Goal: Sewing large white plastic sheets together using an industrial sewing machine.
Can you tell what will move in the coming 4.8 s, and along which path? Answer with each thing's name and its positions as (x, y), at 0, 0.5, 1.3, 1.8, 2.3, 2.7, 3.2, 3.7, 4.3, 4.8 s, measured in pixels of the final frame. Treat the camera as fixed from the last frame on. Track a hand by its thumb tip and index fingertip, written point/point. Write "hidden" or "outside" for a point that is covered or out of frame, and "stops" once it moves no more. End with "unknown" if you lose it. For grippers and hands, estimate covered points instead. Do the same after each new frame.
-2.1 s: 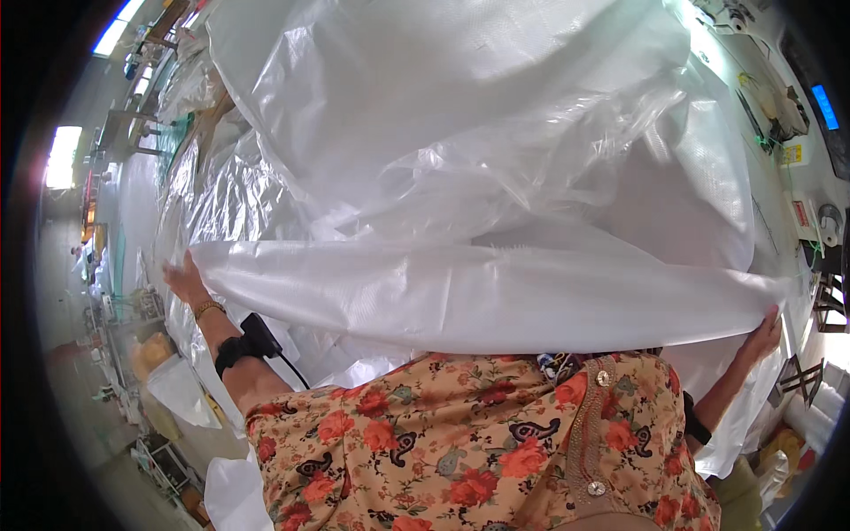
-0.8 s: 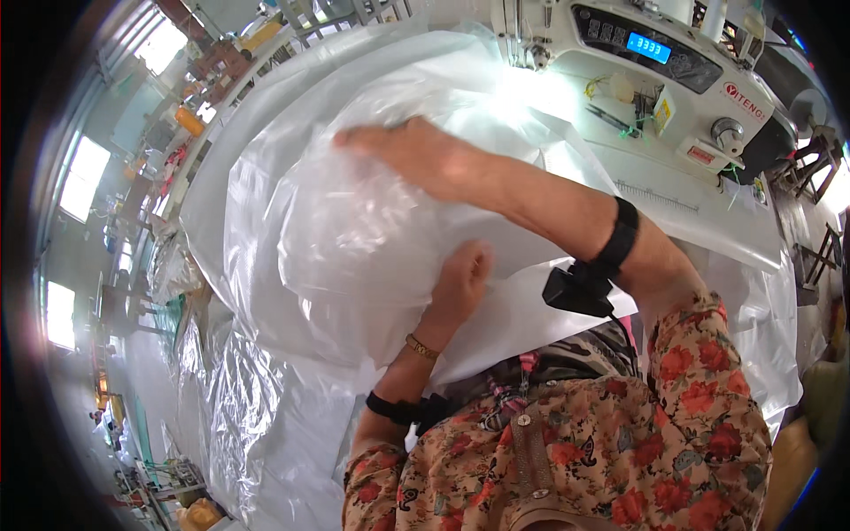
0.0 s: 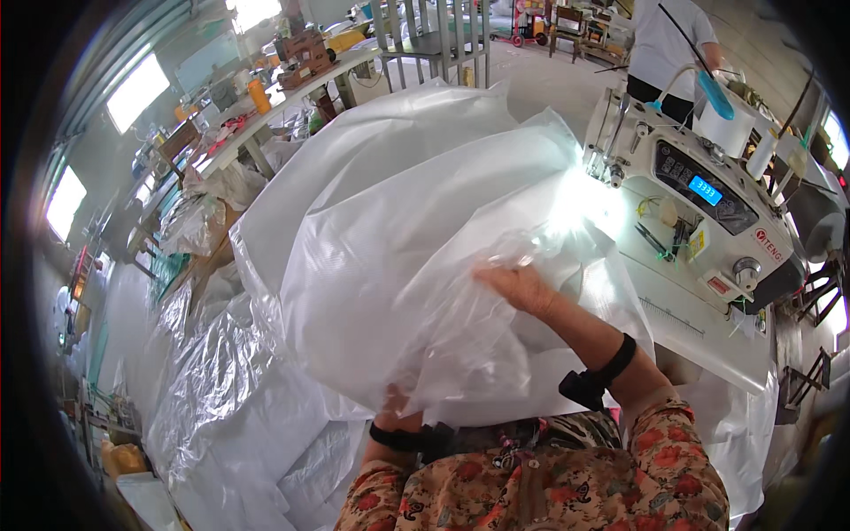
large white plastic sheet with clear film layer: (425, 252) (427, 251) (426, 226) (410, 182) (417, 110) (430, 166) (419, 211) (398, 225) (413, 209) (433, 201)
left hand: (427, 322)/(424, 317) (427, 312)/(424, 307) (430, 305)/(427, 298) (430, 169)/(428, 165) (427, 132)/(426, 131) (413, 171)/(411, 158) (476, 383)/(478, 371) (356, 435)/(365, 431) (520, 174)/(543, 133) (301, 118)/(305, 113)
right hand: (473, 286)/(457, 263) (450, 264)/(437, 263) (557, 246)/(535, 246) (489, 269)/(496, 263) (468, 226)/(478, 207) (478, 236)/(480, 210) (550, 327)/(574, 311) (502, 320)/(496, 319) (539, 375)/(532, 374) (540, 333)/(529, 320)

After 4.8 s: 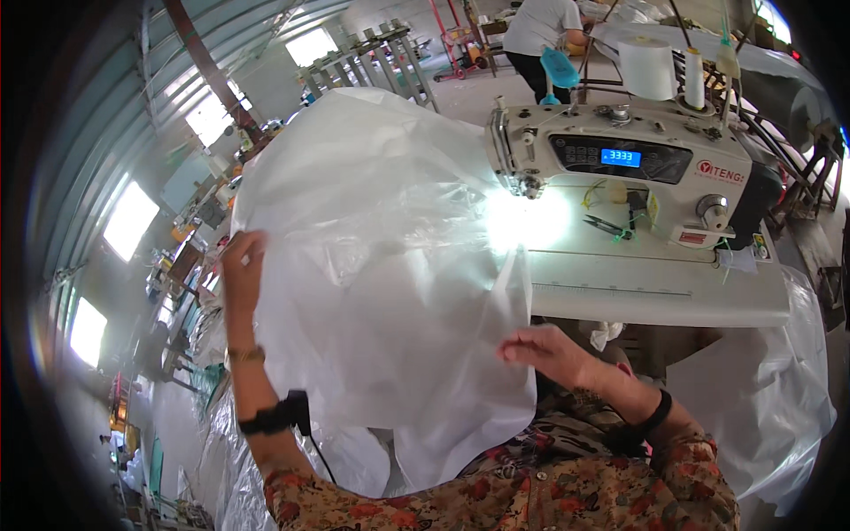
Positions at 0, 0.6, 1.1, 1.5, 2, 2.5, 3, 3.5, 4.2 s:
large white plastic sheet with clear film layer: (385, 272) (364, 305) (356, 364) (369, 361) (393, 348) (387, 332) (395, 328) (385, 335) (394, 332)
left hand: (261, 242)/(263, 237) (225, 471)/(228, 475) (133, 377)/(124, 362) (388, 454)/(377, 434) (374, 475)/(379, 466) (443, 383)/(443, 389) (416, 360)/(409, 371) (467, 360)/(466, 354) (513, 397)/(496, 384)
right hand: (508, 356)/(500, 346) (459, 318)/(453, 321) (486, 437)/(457, 423) (444, 397)/(422, 399) (482, 390)/(472, 379) (469, 362)/(460, 353) (484, 402)/(482, 406) (479, 419)/(484, 418) (481, 425)/(482, 421)

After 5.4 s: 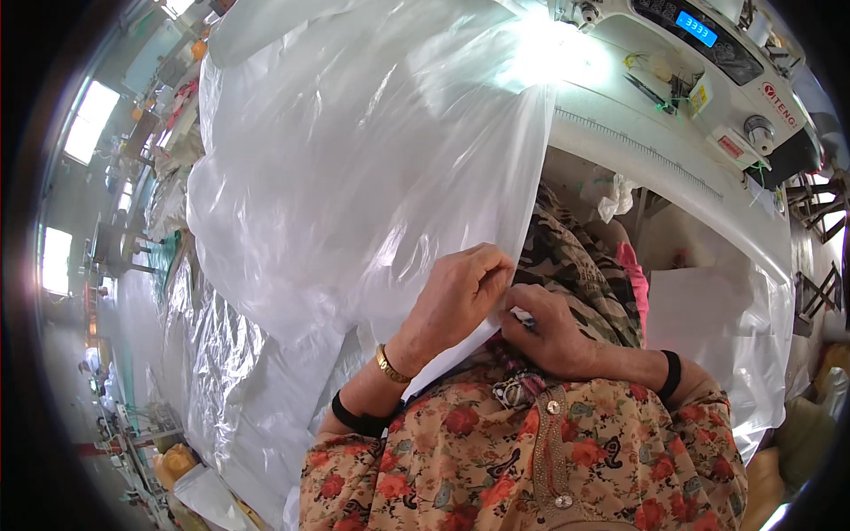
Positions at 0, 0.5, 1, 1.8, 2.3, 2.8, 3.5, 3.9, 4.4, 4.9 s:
large white plastic sheet with clear film layer: (365, 173) (362, 173) (355, 156) (385, 91) (398, 63) (399, 43) (401, 71) (396, 105) (401, 119) (411, 135)
left hand: (505, 271)/(505, 269) (489, 266)/(489, 262) (492, 275)/(499, 246) (496, 277)/(505, 267) (495, 203)/(502, 197) (530, 114)/(530, 113) (522, 188)/(523, 126) (505, 269)/(507, 228) (472, 223)/(469, 209) (482, 278)/(477, 287)
right hand: (501, 321)/(501, 308) (516, 252)/(517, 242) (485, 230)/(480, 212) (544, 101)/(549, 86) (531, 105)/(542, 80) (534, 99)/(546, 84) (554, 89)/(551, 64) (544, 191)/(566, 155) (550, 274)/(543, 258) (572, 274)/(570, 273)

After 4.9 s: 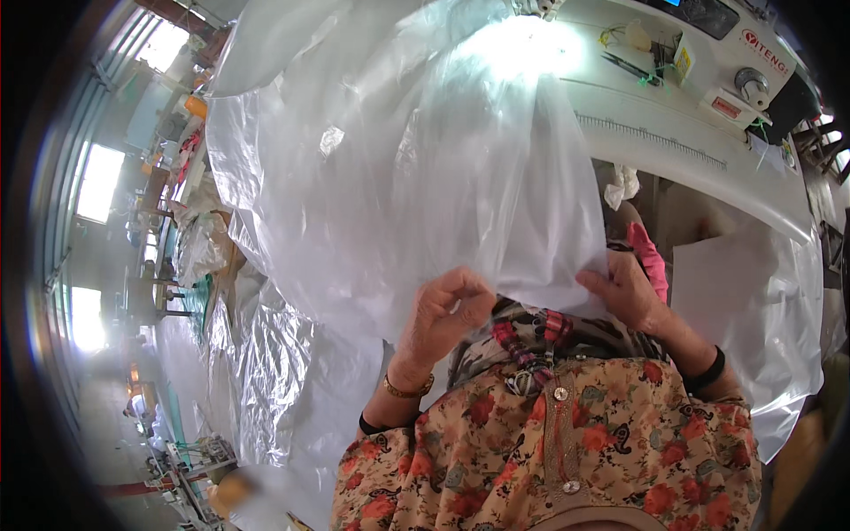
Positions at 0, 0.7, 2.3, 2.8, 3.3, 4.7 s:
large white plastic sheet with clear film layer: (398, 166) (409, 173) (379, 165) (379, 188) (380, 193) (391, 128)
left hand: (486, 292)/(482, 301) (530, 319)/(540, 298) (486, 346)/(499, 330) (477, 295)/(512, 295) (496, 296)/(501, 287) (492, 325)/(506, 316)
right hand: (580, 272)/(580, 270) (543, 311)/(534, 315) (484, 313)/(501, 328) (492, 321)/(502, 322) (513, 332)/(526, 328) (509, 247)/(533, 255)

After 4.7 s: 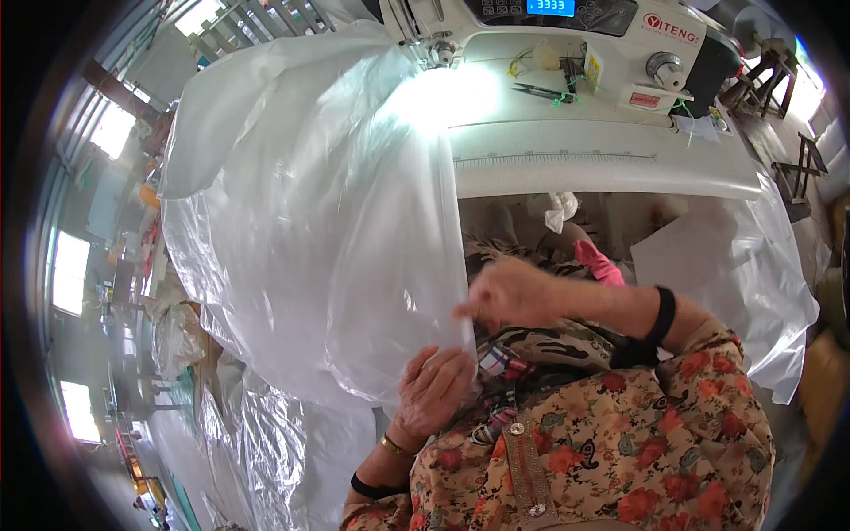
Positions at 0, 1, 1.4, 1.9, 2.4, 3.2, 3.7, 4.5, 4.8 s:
large white plastic sheet with clear film layer: (325, 212) (304, 182) (298, 173) (286, 180) (284, 168) (277, 167) (284, 181) stops
left hand: (460, 375)/(470, 365) (445, 277)/(451, 277) (437, 202)/(442, 199) (430, 131)/(431, 130) (430, 123)/(424, 129) (434, 130)/(426, 127) (434, 120)/(425, 124) (436, 133)/(432, 135) (433, 130)/(428, 126)
right hand: (456, 302)/(483, 303) (445, 149)/(450, 132) (443, 153)/(445, 129) (452, 138)/(454, 134) (446, 124)/(451, 126) (448, 121)/(448, 122) (452, 120)/(458, 115) stops

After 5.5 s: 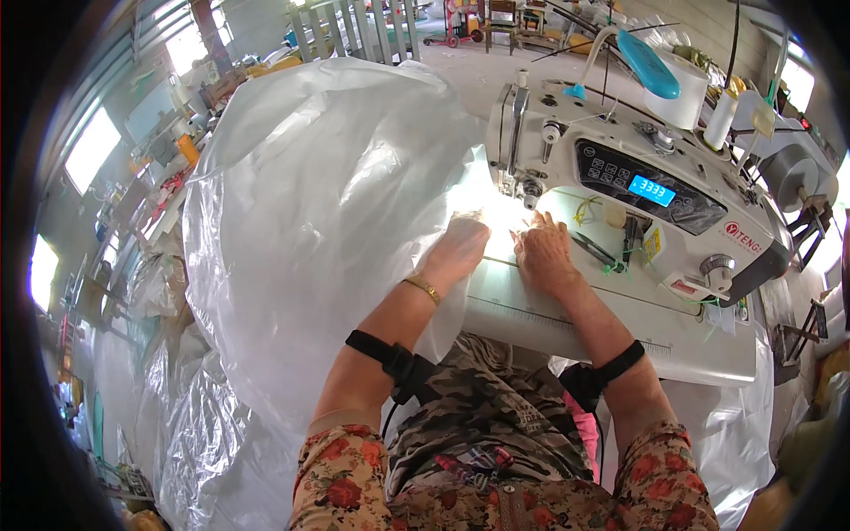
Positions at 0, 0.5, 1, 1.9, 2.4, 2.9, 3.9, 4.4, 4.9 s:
large white plastic sheet with clear film layer: (325, 232) (320, 231) (329, 237) (295, 283) (256, 338) (319, 344) (348, 336) stops
left hand: (481, 239)/(474, 244) (486, 236)/(491, 232) (286, 206)/(251, 164) (181, 335)/(170, 328) (155, 307)/(142, 293) (322, 254)/(309, 239) (306, 241)/(294, 230) stops
right hand: (518, 245)/(517, 234) (524, 247)/(520, 232) (523, 249)/(523, 232) (500, 282)/(509, 263) (396, 373)/(391, 351) (393, 369)/(396, 377) (422, 405)/(423, 412) (424, 378)/(430, 366) (422, 438)/(423, 431)

